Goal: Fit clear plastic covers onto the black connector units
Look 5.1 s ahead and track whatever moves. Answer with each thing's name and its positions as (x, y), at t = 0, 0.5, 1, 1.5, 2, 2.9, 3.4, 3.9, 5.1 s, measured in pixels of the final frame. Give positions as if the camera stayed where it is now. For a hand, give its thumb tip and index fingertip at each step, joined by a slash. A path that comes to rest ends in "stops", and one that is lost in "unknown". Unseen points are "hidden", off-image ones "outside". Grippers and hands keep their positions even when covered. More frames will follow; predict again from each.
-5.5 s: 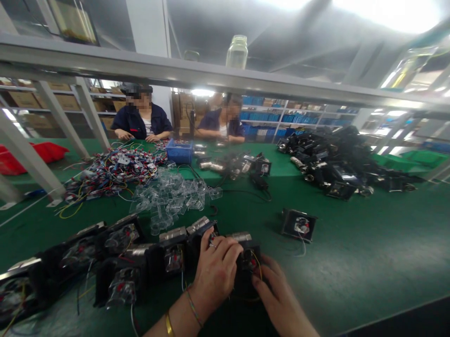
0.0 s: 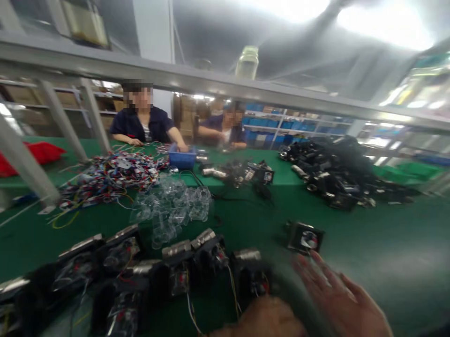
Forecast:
right hand: (336, 268)/(314, 255) (347, 326)/(322, 308) outside/(324, 310) outside/(318, 315) outside/(316, 320) outside/(315, 320) outside/(311, 318) outside/(311, 317) outside/(316, 314)

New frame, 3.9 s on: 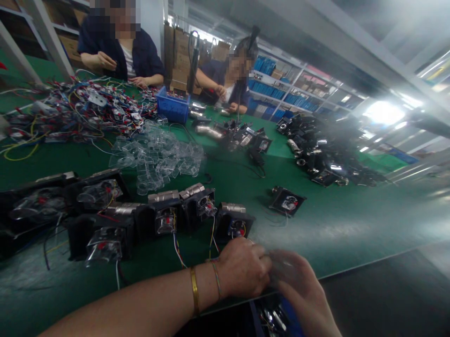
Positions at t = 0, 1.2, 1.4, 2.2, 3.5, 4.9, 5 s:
clear plastic cover: (280, 270) (281, 269) (283, 269) (278, 266) (274, 268) stops
left hand: (268, 275)/(258, 270) (267, 267)/(264, 264) (267, 266)/(264, 264) (264, 263)/(260, 264) (263, 259)/(264, 263) (259, 261)/(258, 263) (259, 262)/(257, 263)

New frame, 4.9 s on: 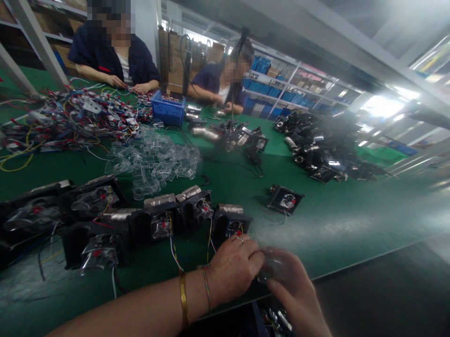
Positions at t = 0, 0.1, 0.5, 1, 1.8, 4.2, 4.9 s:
black connector unit with wires: (231, 225) (231, 225) (231, 225) (231, 225) (231, 225) (240, 231) (241, 227)
clear plastic cover: (270, 268) (269, 268) (270, 267) (270, 266) (267, 268) (247, 239) hidden
left hand: (257, 262)/(256, 263) (258, 262)/(256, 264) (263, 266)/(259, 265) (259, 266)/(256, 266) (251, 260)/(249, 259) (247, 242)/(244, 231) (248, 245)/(245, 231)
right hand: (268, 278)/(271, 253) (267, 279)/(270, 254) (269, 276)/(271, 252) (274, 275)/(274, 251) (268, 277)/(266, 253) (293, 278)/(284, 293) (250, 244)/(247, 223)

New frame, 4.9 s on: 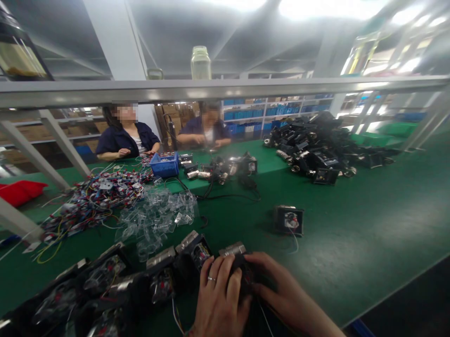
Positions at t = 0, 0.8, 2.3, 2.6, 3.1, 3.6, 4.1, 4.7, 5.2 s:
black connector unit with wires: (238, 268) (228, 234) (216, 230) stops
black connector unit with wires: (289, 220) (289, 220) (250, 267) stops
left hand: (248, 289)/(242, 272) (245, 260)/(238, 241) (219, 265)/(228, 259) (235, 279)/(243, 277) (236, 278)/(249, 276) (237, 276)/(249, 277) (238, 278)/(247, 277) (239, 277)/(249, 278) (237, 277)/(245, 274)
right hand: (256, 287)/(245, 261) (239, 239)/(234, 227) (261, 260)/(252, 253) (270, 279)/(263, 273) (269, 285)/(258, 278) (261, 285)/(253, 276) (260, 279)/(252, 275) (270, 284)/(256, 276) (262, 276)/(253, 274)

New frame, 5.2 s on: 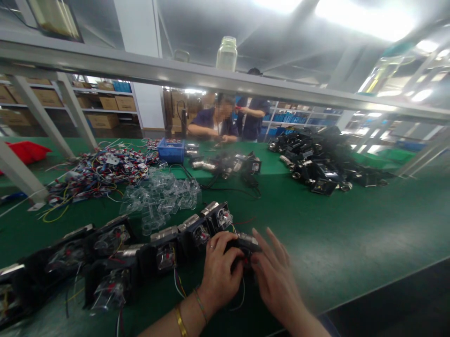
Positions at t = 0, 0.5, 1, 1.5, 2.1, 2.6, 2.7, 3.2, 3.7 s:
left hand: (235, 259)/(243, 258) (235, 257)/(241, 258) (234, 258)/(240, 259) (235, 257)/(240, 260) (235, 255)/(239, 260) (233, 254)/(237, 259) (231, 256)/(235, 260) (230, 257)/(235, 245) (228, 255)/(235, 246)
right hand: (259, 261)/(250, 259) (255, 260)/(251, 262) (258, 260)/(251, 260) (257, 257)/(250, 260) (256, 257)/(250, 261) (256, 252)/(246, 256) (255, 252)/(245, 256) (253, 267)/(251, 267) (243, 270)/(243, 271)

